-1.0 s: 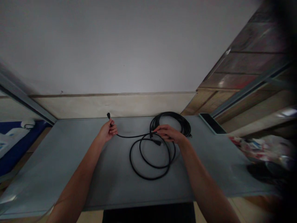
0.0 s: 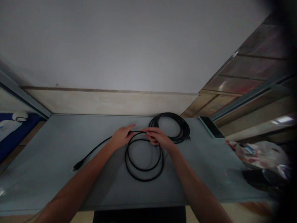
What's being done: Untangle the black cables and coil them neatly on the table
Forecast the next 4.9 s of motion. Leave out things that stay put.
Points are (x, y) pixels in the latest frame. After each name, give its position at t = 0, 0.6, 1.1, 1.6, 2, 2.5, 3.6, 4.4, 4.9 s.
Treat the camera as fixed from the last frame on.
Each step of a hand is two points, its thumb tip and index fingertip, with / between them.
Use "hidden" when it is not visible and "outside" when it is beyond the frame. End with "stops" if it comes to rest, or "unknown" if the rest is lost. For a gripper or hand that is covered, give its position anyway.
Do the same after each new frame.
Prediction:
black HDMI cable: (144, 180) (154, 178) (162, 171) (163, 166) (164, 165) (161, 165) (147, 129) (136, 113) (135, 114)
left hand: (135, 135)/(136, 129) (107, 116)/(106, 115) (107, 113)/(108, 117) (114, 130)/(115, 126) (109, 119)/(109, 119) (110, 123)/(111, 121) (103, 116)/(104, 117) (109, 120)/(109, 117) (117, 121)/(115, 112)
right hand: (146, 134)/(141, 131) (157, 131)/(151, 126) (158, 126)/(155, 122) (172, 120)/(169, 115) (169, 121)/(165, 116) (160, 124)/(157, 119) (160, 133)/(155, 135) (160, 133)/(154, 132) (151, 132)/(147, 134)

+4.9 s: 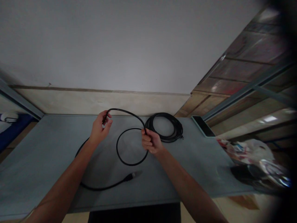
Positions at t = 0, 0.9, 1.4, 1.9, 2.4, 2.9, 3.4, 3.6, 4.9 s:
black HDMI cable: (129, 113) (125, 116) (123, 108) (120, 109) (119, 110) (119, 103) (106, 123) (93, 120) (87, 117)
left hand: (111, 120)/(110, 111) (99, 115)/(99, 118) (105, 119)/(105, 115) (113, 120)/(112, 112) (129, 152)/(125, 151) (136, 140)/(134, 142) (133, 139)/(128, 139) (124, 130)/(118, 133) (114, 122)/(115, 119)
right hand: (145, 131)/(142, 133) (164, 121)/(160, 118) (157, 123)/(154, 122) (157, 123)/(153, 122) (158, 122)/(154, 120) (156, 122)/(152, 117) (139, 139)/(136, 141) (148, 134)/(144, 137) (160, 121)/(156, 120)

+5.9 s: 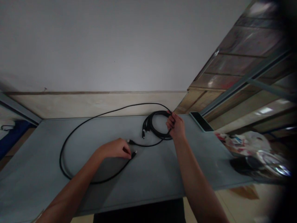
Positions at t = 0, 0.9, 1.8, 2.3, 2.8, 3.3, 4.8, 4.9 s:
black HDMI cable: (95, 116) (89, 117) (85, 117) (72, 119) (55, 126) (33, 136) (41, 136) (43, 135)
left hand: (131, 158)/(132, 158) (126, 132)/(123, 138) (150, 159)/(151, 158) (131, 134)/(127, 135) (112, 121)/(109, 123) (99, 116)/(97, 118) unknown
right hand: (172, 113)/(169, 112) (156, 119)/(152, 118) (144, 129)/(141, 130) (139, 133)/(141, 137) (150, 126)/(151, 131) (154, 133)/(154, 137) (153, 122)/(150, 122) (153, 122)/(150, 122)

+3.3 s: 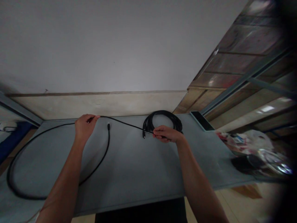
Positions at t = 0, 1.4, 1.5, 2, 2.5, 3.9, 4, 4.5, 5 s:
black HDMI cable: (35, 137) (43, 137) (45, 136) (41, 143) (38, 148) (30, 171) (29, 181) (110, 149) (112, 153)
right hand: (154, 133)/(155, 137) (153, 122)/(151, 122) (153, 122)/(150, 122) (147, 128)/(146, 128) (144, 126)/(144, 127) (148, 124)/(147, 127) (154, 119)/(153, 122) (146, 125)/(145, 126) (135, 137)/(132, 141)

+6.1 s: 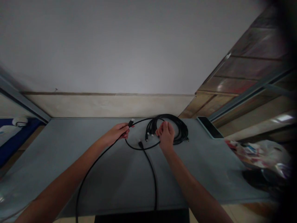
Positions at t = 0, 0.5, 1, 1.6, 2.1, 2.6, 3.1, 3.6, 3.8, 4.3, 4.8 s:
black HDMI cable: (86, 176) (107, 168) (108, 163) (109, 147) (110, 146) (114, 149) (125, 127) (132, 136) (135, 130) (134, 127) (135, 134)
left hand: (130, 127)/(133, 128) (128, 128)/(128, 131) (137, 140)/(137, 141) (127, 132)/(127, 134) (130, 135)/(128, 138) (134, 136)/(133, 141) (123, 129)/(125, 132) (131, 135)/(132, 140) (129, 133)/(131, 136) (125, 132)/(126, 136) (132, 136)/(132, 141)
right hand: (165, 121)/(161, 127) (158, 122)/(154, 124) (134, 141)/(131, 139) (143, 131)/(144, 136) (140, 135)/(139, 138) (139, 138)/(140, 141) (148, 129)/(148, 132) (139, 134)/(139, 139) (148, 127)/(146, 132) (146, 127)/(144, 132) (141, 133)/(141, 137)

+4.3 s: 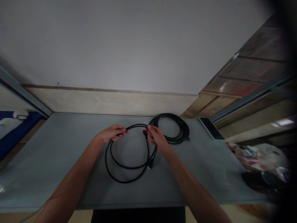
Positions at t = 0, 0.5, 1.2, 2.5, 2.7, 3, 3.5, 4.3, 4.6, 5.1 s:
black HDMI cable: (135, 125) (136, 132) (137, 121) (137, 119) (136, 118) (137, 120) (136, 122) (134, 116) (128, 111) (121, 104)
left hand: (127, 130)/(127, 134) (133, 134)/(133, 139) (126, 126)/(124, 131) (126, 125)/(126, 128) (126, 127)/(125, 128) (122, 136)/(115, 134) (122, 139)/(121, 132) (125, 124)/(121, 128) (118, 115)/(113, 120) (103, 109)/(101, 117)
right hand: (148, 125)/(146, 130) (143, 131)/(142, 135) (151, 124)/(149, 128) (157, 122)/(154, 124) (154, 124)/(151, 125) (152, 124)/(150, 125) (149, 128)/(150, 131) (147, 128)/(148, 132) (144, 133)/(140, 137) (137, 148)/(133, 141)

